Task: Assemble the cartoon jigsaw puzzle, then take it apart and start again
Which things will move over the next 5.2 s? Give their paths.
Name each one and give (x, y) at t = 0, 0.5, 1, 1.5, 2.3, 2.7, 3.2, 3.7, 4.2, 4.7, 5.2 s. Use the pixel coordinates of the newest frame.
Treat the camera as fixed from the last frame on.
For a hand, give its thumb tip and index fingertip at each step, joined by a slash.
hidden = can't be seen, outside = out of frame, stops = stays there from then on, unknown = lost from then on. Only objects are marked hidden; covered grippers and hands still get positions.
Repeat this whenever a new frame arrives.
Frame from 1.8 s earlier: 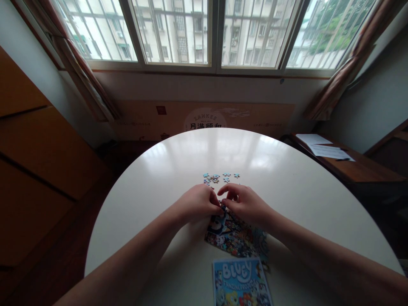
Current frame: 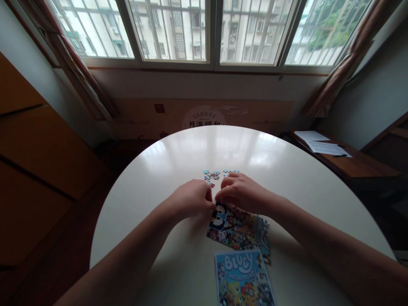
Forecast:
partly assembled cartoon jigsaw puzzle: (238, 229) (238, 224) (236, 223) (237, 223) (237, 217) (224, 217) (228, 219) (233, 218) stops
bunch of loose jigsaw pieces: (215, 176) (215, 176) (215, 176) (215, 176) (215, 176) (215, 176) (215, 176) (215, 176) (219, 172) (216, 170) (218, 165)
small jigsaw piece: hidden hidden hidden (235, 185) (235, 185) (235, 185) (235, 185) (233, 185) (224, 184) stops
small jigsaw piece: (217, 201) (222, 193) (221, 192) (235, 175) (238, 171) (238, 171) (238, 171) (238, 171) hidden hidden hidden
left hand: (213, 208)/(209, 210) (220, 197)/(216, 202) (219, 197)/(218, 199) (218, 199)/(216, 201) (222, 213)/(237, 214) (212, 220)/(221, 220) (218, 221)/(221, 223) (212, 185)/(217, 176) (214, 179)/(213, 167) (203, 168)/(208, 162) (208, 176)/(214, 178)
right hand: (222, 200)/(216, 204) (224, 192)/(224, 195) (226, 190)/(221, 192) (239, 175)/(235, 174) (254, 191)/(250, 194) (257, 216)/(259, 215) (240, 209)/(236, 210) (241, 184)/(236, 186) (226, 179)/(225, 177) (237, 179)/(235, 179) (234, 178)/(225, 171)

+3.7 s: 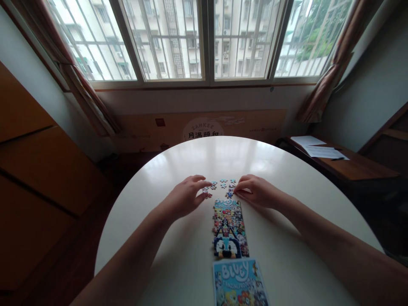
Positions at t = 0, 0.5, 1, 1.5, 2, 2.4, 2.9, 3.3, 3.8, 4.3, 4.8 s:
bunch of loose jigsaw pieces: (219, 186) (217, 183) (214, 181) (216, 176) stops
left hand: (209, 195)/(214, 187) (212, 190)/(211, 178) (202, 179)/(206, 173) (206, 187)/(212, 188) (207, 181)/(206, 172) (214, 187)/(212, 175) (209, 186)/(207, 179) (207, 182)/(208, 179) (217, 198)/(216, 199) (219, 204)/(215, 203) (216, 196)/(214, 199)
right hand: (237, 193)/(233, 196) (223, 189)/(222, 187) (234, 188)/(233, 188) (231, 187)/(222, 181) (226, 186)/(220, 180) (225, 188)/(219, 181) (227, 184)/(223, 174) (222, 177)/(219, 173) (237, 190)/(233, 188) (240, 201)/(238, 201) (227, 217)/(217, 210)

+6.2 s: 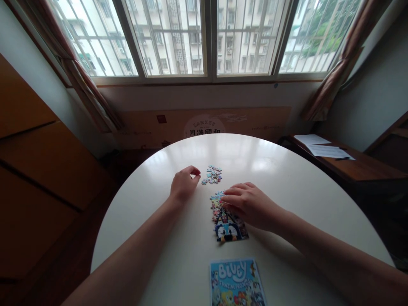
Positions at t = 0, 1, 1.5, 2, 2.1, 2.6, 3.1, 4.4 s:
small jigsaw piece: (204, 182) (216, 192) (217, 192) stops
left hand: (198, 176)/(200, 175) (215, 195)/(218, 195) (214, 193)/(218, 191) (215, 193)/(221, 192) (214, 192)/(221, 192) (214, 193)/(220, 192) (215, 194)/(221, 197) (218, 192)/(220, 193)
right hand: (228, 206)/(221, 205) (226, 221)/(219, 210) stops

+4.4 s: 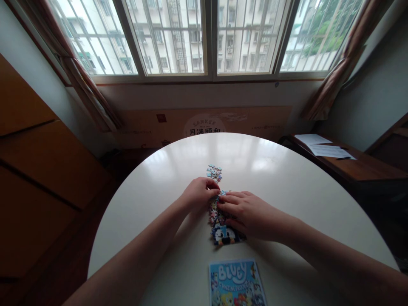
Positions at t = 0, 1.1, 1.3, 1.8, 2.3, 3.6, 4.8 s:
small jigsaw piece: (219, 194) (212, 196) (212, 196) (212, 194) (214, 196) (214, 194) (208, 182)
left hand: (217, 192)/(219, 193) (209, 196)/(212, 198) (209, 197)/(212, 199) (209, 195)/(213, 197) (209, 195)/(214, 197) (212, 193)/(216, 195) (209, 182)/(210, 182)

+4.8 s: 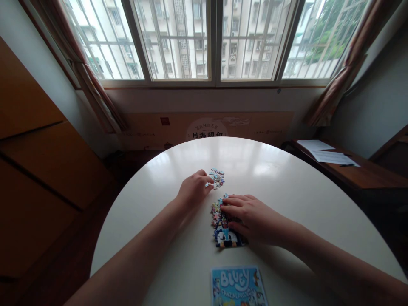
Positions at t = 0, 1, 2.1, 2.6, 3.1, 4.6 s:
left hand: (212, 185)/(213, 185) (205, 174)/(208, 171) (210, 177)/(212, 177) (207, 175)/(210, 174) (219, 201)/(220, 202) (208, 186)/(210, 184)

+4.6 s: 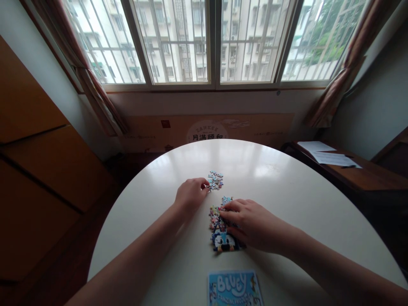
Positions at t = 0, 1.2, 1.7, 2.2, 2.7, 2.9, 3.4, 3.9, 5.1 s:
small jigsaw piece: (207, 187) (223, 197) (224, 198) (222, 192) (224, 195) (223, 195) (222, 190) (205, 185) (205, 185)
small jigsaw piece: (228, 200) (228, 200) (229, 197) (227, 192) (230, 196) (229, 196) (230, 193) (229, 191) (230, 201)
left hand: (207, 189)/(209, 187) (223, 199)/(225, 198) (221, 197)/(226, 196) (221, 192)/(223, 190) (224, 195)/(228, 193) (222, 194)/(226, 190) (220, 189)/(223, 186) (203, 183)/(205, 183) (225, 205)/(224, 203)
right hand: (228, 228)/(219, 219) (235, 235)/(226, 220) (235, 236)/(228, 222) (232, 222)/(225, 212) (232, 195)/(231, 199) (231, 196)/(230, 198) (231, 192)/(231, 196) (229, 189)/(230, 192) (233, 206)/(231, 200)

